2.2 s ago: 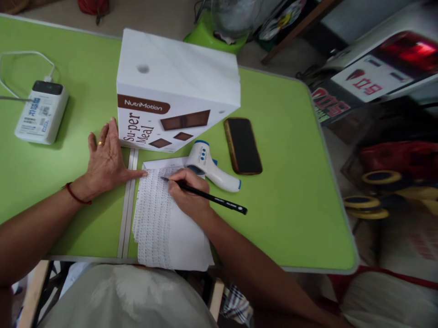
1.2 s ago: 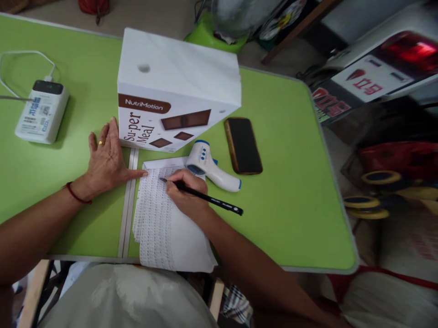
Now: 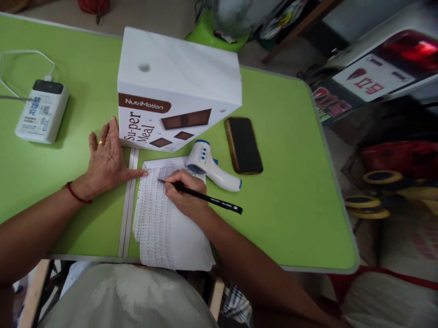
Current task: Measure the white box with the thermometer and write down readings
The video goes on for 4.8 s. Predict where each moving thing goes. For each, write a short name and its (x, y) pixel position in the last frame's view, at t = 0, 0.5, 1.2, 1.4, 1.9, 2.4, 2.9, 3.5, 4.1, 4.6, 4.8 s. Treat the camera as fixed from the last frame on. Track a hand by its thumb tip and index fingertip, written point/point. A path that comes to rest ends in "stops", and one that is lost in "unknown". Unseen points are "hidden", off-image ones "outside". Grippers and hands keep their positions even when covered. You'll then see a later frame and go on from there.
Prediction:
white NutriMotion Super Meal box: (176, 92) (176, 92) (176, 92) (176, 92) (176, 92) (176, 92) (176, 92) (176, 92) (163, 102) (172, 125) (172, 126)
white and blue infrared thermometer: (211, 167) (211, 167) (211, 167) (211, 167) (211, 167) (211, 167) (211, 167) (211, 167) (204, 160) (211, 167) (201, 161)
black pen: (202, 196) (204, 196) (207, 196) (206, 197) (202, 198) (205, 197) (206, 197) (188, 205) (157, 213) stops
left hand: (152, 179)/(120, 120) (153, 179)/(120, 121) (151, 178)/(120, 121) (151, 179)/(120, 120) (150, 178)/(121, 121) (151, 178)/(120, 121) (150, 179)/(122, 121) (151, 173)/(120, 118) (144, 144)/(126, 115) (144, 152)/(134, 137) (147, 152)/(140, 133)
right hand: (168, 184)/(168, 188) (169, 184)/(169, 188) (172, 184)/(173, 188) (171, 184)/(171, 189) (168, 186)/(168, 190) (169, 186)/(171, 191) (170, 185)/(172, 190) (167, 180)/(159, 181) (206, 171)/(210, 159) (189, 190)/(181, 189) (182, 181)/(175, 182)

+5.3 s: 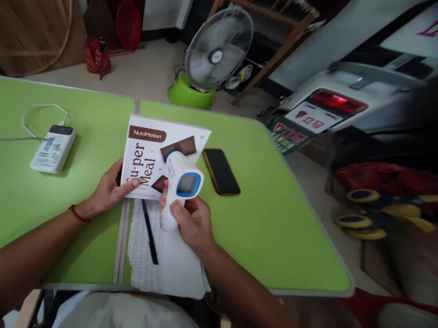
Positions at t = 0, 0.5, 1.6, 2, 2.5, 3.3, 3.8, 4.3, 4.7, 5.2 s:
white NutriMotion Super Meal box: (162, 159) (161, 158) (155, 146) (158, 144) (162, 142) stops
white and blue infrared thermometer: (179, 186) (179, 186) (176, 193) (192, 189) (196, 193) stops
black pen: (149, 231) (149, 231) (149, 231) (149, 231) (152, 224) (183, 208) (180, 206) (185, 209) (180, 209) (181, 209)
left hand: (142, 181)/(140, 167) (142, 182)/(139, 167) (135, 176)/(124, 153) (136, 172)/(130, 153) (144, 196)/(125, 157) (144, 193)/(127, 156) (145, 203)/(124, 153) (143, 200)/(125, 155) stops
right hand: (168, 202)/(162, 196) (167, 204)/(162, 200) (181, 210)/(172, 192) (198, 201)/(195, 190) (147, 220)/(145, 215) (166, 196)/(158, 198) (161, 198)/(157, 194) (163, 201)/(162, 203) stops

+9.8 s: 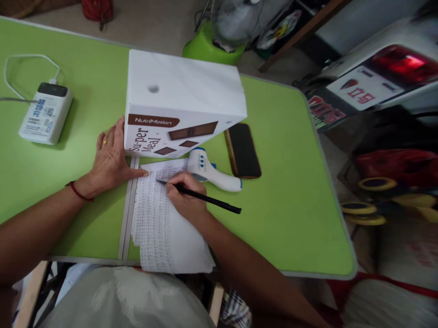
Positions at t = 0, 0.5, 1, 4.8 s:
white NutriMotion Super Meal box: (180, 105) (180, 105) (180, 105) (170, 102)
black pen: (200, 196) (199, 196) (201, 196) (170, 226)
left hand: (149, 178)/(130, 127) (149, 177)/(130, 126) (149, 177)/(130, 127) (148, 135)/(127, 95)
right hand: (169, 184)/(170, 189) (168, 185)/(171, 190) (170, 185)/(173, 190) (167, 203)/(173, 190)

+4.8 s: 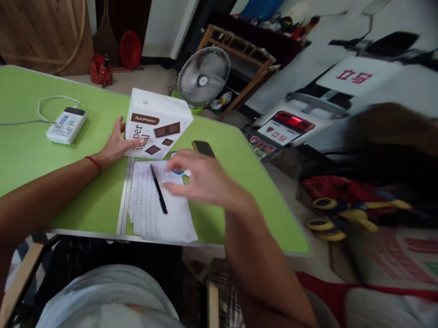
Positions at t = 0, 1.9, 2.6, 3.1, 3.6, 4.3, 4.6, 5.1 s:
white NutriMotion Super Meal box: (157, 125) (164, 138) (165, 138) (154, 119) (165, 124) (169, 121) stops
white and blue infrared thermometer: (179, 168) (174, 157) (177, 159) (187, 172) stops
black pen: (159, 189) (159, 189) (159, 189) (159, 189) (159, 189) (187, 174) stops
left hand: (143, 142)/(128, 120) (149, 153)/(141, 142) (145, 161)/(140, 141) (140, 142)/(133, 125) (147, 165)/(137, 132) (148, 172)/(138, 139) (149, 174)/(139, 141) (151, 169)/(138, 136)
right hand: (158, 184)/(162, 174) (163, 168)/(163, 171) (166, 170)/(165, 171) (187, 181)/(186, 174) (158, 189)/(158, 182) (165, 173)/(162, 174) (167, 176)/(167, 176) (164, 176)/(165, 178)

